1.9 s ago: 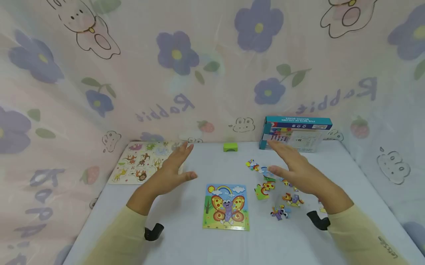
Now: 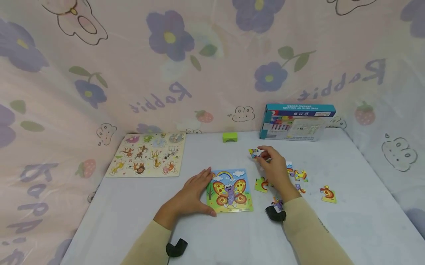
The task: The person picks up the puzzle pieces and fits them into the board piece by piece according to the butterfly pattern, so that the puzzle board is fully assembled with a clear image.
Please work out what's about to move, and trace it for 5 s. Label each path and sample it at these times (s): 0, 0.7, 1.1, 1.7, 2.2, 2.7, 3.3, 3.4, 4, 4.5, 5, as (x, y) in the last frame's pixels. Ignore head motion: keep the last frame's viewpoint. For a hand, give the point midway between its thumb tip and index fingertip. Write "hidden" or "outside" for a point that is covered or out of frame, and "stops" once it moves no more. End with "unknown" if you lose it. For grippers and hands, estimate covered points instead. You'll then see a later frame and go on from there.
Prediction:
yellow sun puzzle piece: (256, 154) (225, 177) (222, 177) (217, 177) stops
right hand: (260, 154) (232, 175) (230, 190) (221, 193) (217, 189) (252, 157) (284, 147) (279, 151) (268, 167) (266, 166) (268, 163)

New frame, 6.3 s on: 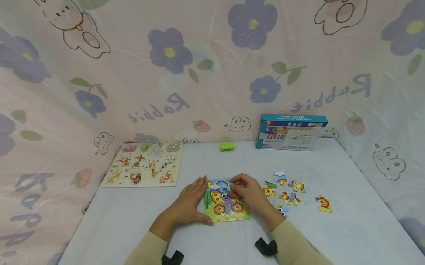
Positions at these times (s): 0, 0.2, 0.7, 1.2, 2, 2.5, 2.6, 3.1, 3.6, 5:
white cloud puzzle piece: (280, 177) (280, 177) (280, 177) (280, 177) (280, 177) (280, 177) (280, 177) (280, 177) (280, 177) (270, 177)
right hand: (233, 185) (232, 186) (226, 188) (221, 199) (220, 195) (242, 176) (250, 171) (293, 157) (286, 169) (275, 173)

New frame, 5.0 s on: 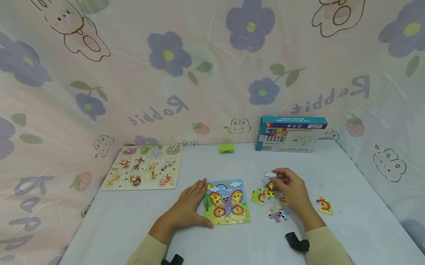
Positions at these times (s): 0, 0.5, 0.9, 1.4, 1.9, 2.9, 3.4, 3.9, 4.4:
white cloud puzzle piece: (270, 179) (247, 186) (238, 187) stops
right hand: (275, 175) (251, 184) (244, 185) (242, 186) (234, 199) (232, 202) (234, 191) (256, 177) (273, 177)

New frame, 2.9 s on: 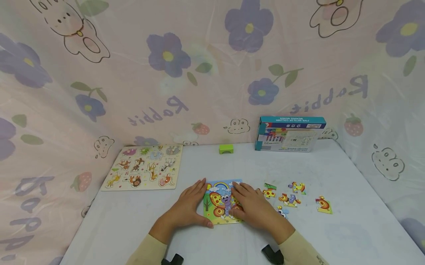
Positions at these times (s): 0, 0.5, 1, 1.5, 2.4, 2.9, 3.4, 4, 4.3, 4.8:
green corner puzzle piece with orange wing: (257, 197) (257, 197) (257, 197) (257, 197) (258, 197) (256, 197) (239, 205) (218, 213) (215, 213) (212, 214)
right hand: (232, 202) (234, 191) (256, 176) (272, 176) (260, 196) (258, 194) (240, 202) (220, 209) (216, 208) (215, 212)

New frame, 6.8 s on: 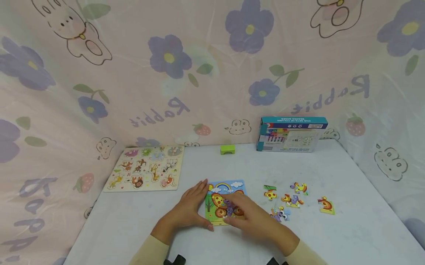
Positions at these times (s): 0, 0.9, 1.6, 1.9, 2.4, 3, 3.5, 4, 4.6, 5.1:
tree and yellow wing puzzle piece: (270, 192) (270, 192) (270, 191) (271, 192) (271, 186) (257, 190) (241, 199) (222, 202) (215, 200) (213, 200)
right hand: (224, 208) (279, 174) (271, 190) (270, 193) (272, 183) (262, 191) (246, 199) (231, 204) (223, 202) (219, 206)

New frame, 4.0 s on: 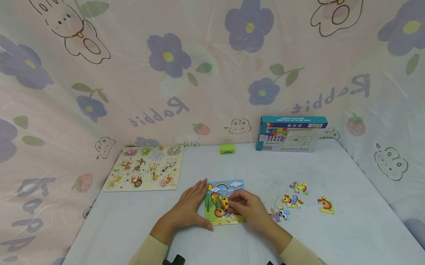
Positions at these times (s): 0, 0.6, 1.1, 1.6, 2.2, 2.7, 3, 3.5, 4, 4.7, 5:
tree and yellow wing puzzle piece: (221, 202) (214, 199) stops
right hand: (231, 203) (223, 201) (219, 206) (214, 216) (212, 217) (222, 201) (241, 196) (282, 182) (316, 174) (317, 178) (307, 188)

